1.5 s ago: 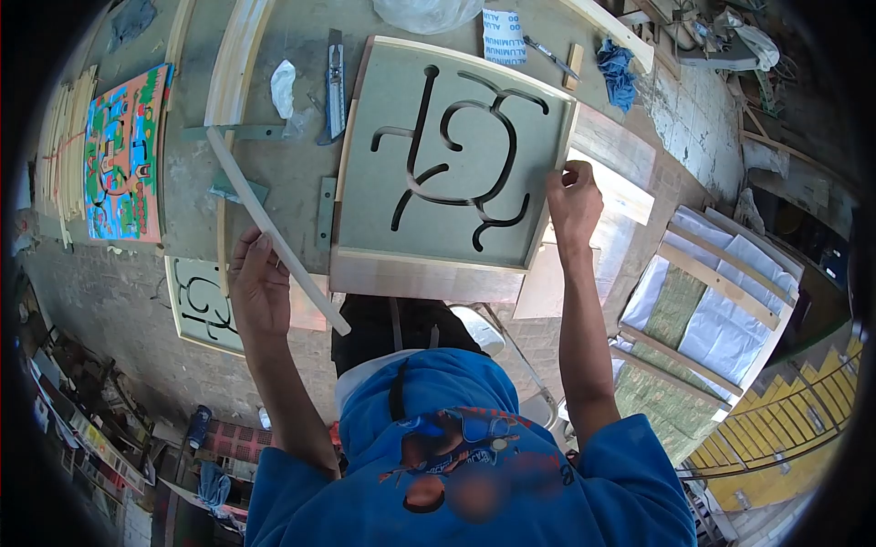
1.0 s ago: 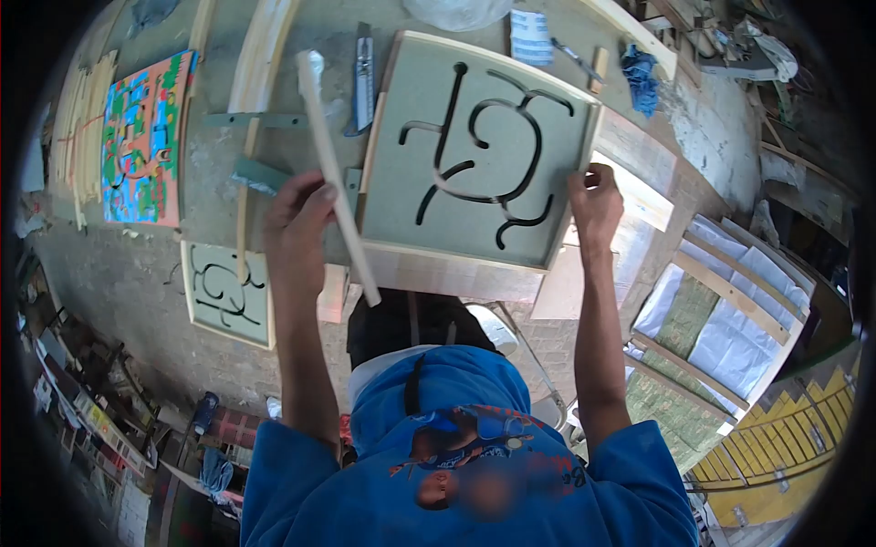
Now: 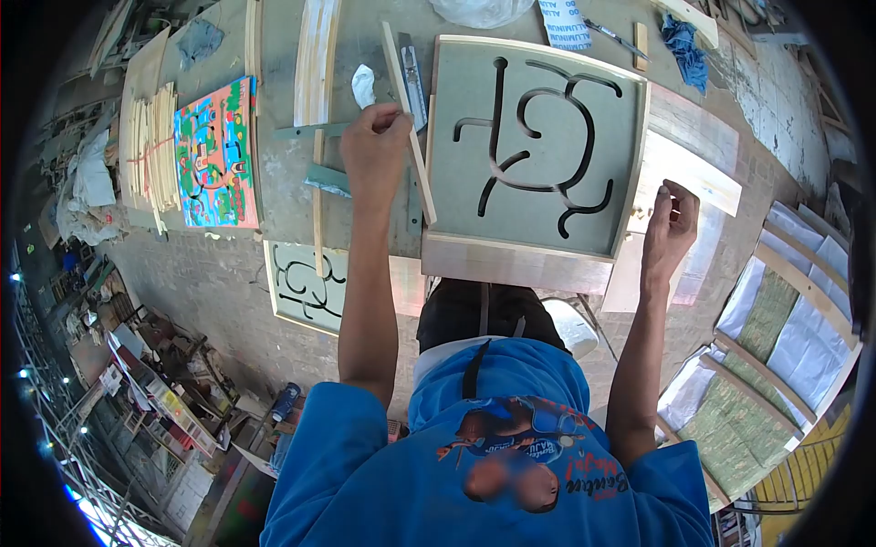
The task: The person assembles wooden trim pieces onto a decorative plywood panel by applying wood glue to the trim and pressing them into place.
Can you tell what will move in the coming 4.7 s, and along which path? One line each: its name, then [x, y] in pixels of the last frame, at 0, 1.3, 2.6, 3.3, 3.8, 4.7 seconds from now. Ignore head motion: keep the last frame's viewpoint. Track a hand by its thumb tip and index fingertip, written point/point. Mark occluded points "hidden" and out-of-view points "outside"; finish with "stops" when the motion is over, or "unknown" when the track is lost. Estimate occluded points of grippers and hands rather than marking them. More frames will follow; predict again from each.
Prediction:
thin wooden trim strip: [408, 123] [432, 132] [417, 125] stops
left hand: [408, 117]/[400, 111] [434, 139]/[427, 130] [428, 143]/[414, 127] stops
right hand: [666, 190]/[664, 185] [659, 189]/[654, 185] [453, 47]/[457, 29] stops

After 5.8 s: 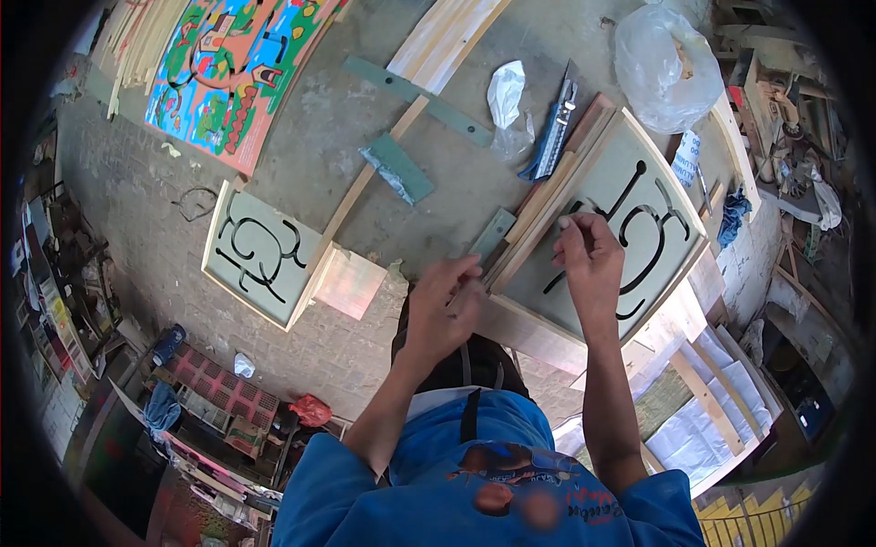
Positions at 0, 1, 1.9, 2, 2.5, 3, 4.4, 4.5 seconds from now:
thin wooden trim strip: [558, 200] [556, 202] [560, 194] [567, 189] [574, 180] [574, 181] [553, 208] [553, 210]
left hand: [475, 286]/[474, 257] [492, 304]/[473, 268] [566, 184]/[569, 166] [574, 179]/[577, 160] [578, 184]/[581, 161] [576, 185]/[582, 163] [493, 310]/[462, 278] [496, 309]/[460, 277]
right hand: [567, 219]/[565, 223] [543, 232]/[546, 235] [616, 169]/[608, 161] [623, 155]/[614, 149] [616, 140]/[611, 141] [616, 137]/[610, 137] [519, 316]/[518, 298] [518, 316]/[517, 299]

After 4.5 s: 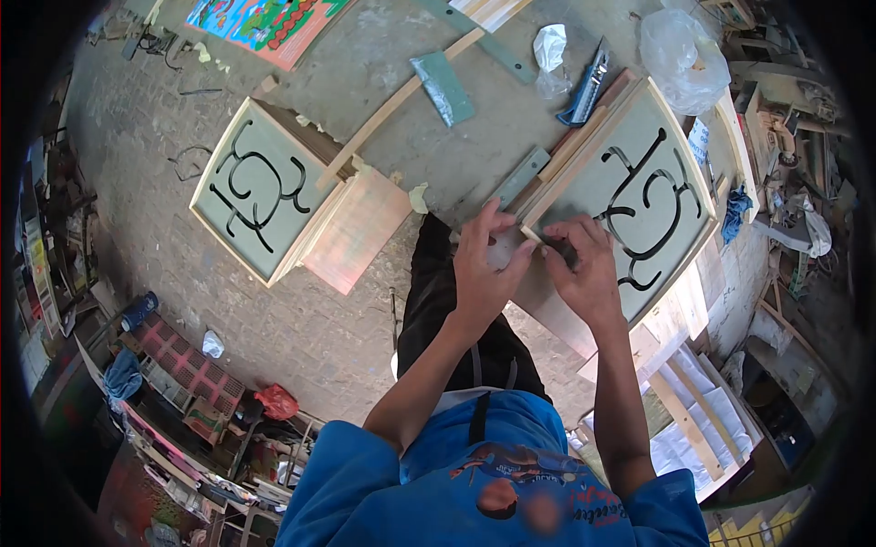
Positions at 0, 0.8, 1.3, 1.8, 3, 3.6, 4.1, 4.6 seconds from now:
thin wooden trim strip: [564, 268] [564, 268] [581, 287] [582, 287] [585, 289] [587, 290] [594, 294] [594, 294]
left hand: [527, 246]/[496, 198] [530, 241]/[495, 200] [532, 240]/[496, 198] [530, 240]/[495, 199] [531, 241]/[506, 201] [530, 243]/[505, 204] [585, 213]/[581, 202] [718, 240]/[715, 233]
right hand: [550, 254]/[551, 235] [664, 345]/[661, 334] [618, 354]/[624, 333] [615, 353]/[620, 333] [624, 338]/[621, 328] [628, 342]/[621, 331] [669, 358]/[659, 353] [666, 334]/[663, 329]

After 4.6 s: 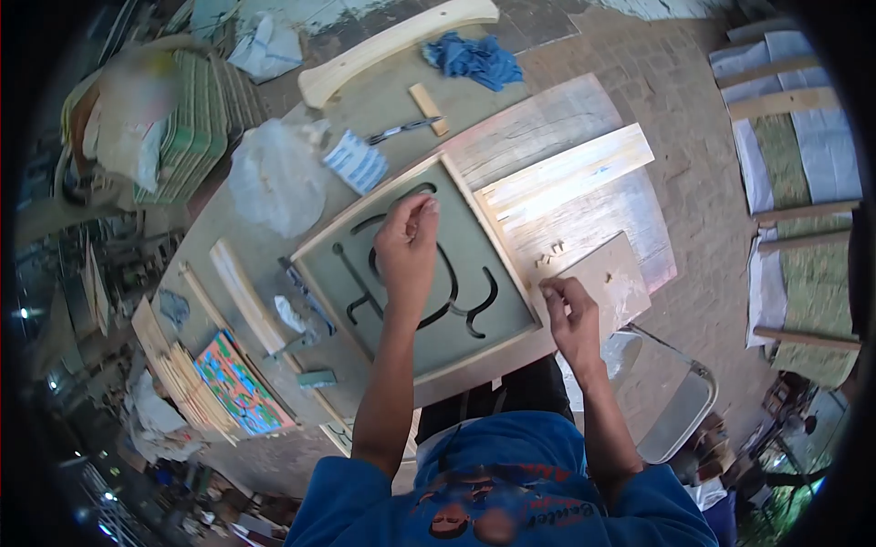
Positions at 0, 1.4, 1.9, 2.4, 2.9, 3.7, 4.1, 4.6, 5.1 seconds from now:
thin wooden trim strip: [493, 235] [468, 223] [467, 223] [467, 222] [467, 220] [460, 254] [473, 250] stops
left hand: [432, 211]/[429, 205] [432, 167]/[431, 141] [431, 169]/[429, 146] [438, 166]/[425, 145] [438, 166]/[425, 144] [445, 160]/[436, 133] [444, 162]/[433, 136] [510, 339]/[514, 322] [514, 340]/[522, 323]
right hand: [552, 293]/[550, 286] [511, 258]/[518, 242] [509, 258]/[518, 249] [510, 258]/[518, 248] [510, 258]/[517, 250] [590, 298]/[590, 288] [532, 339]/[547, 319] stops

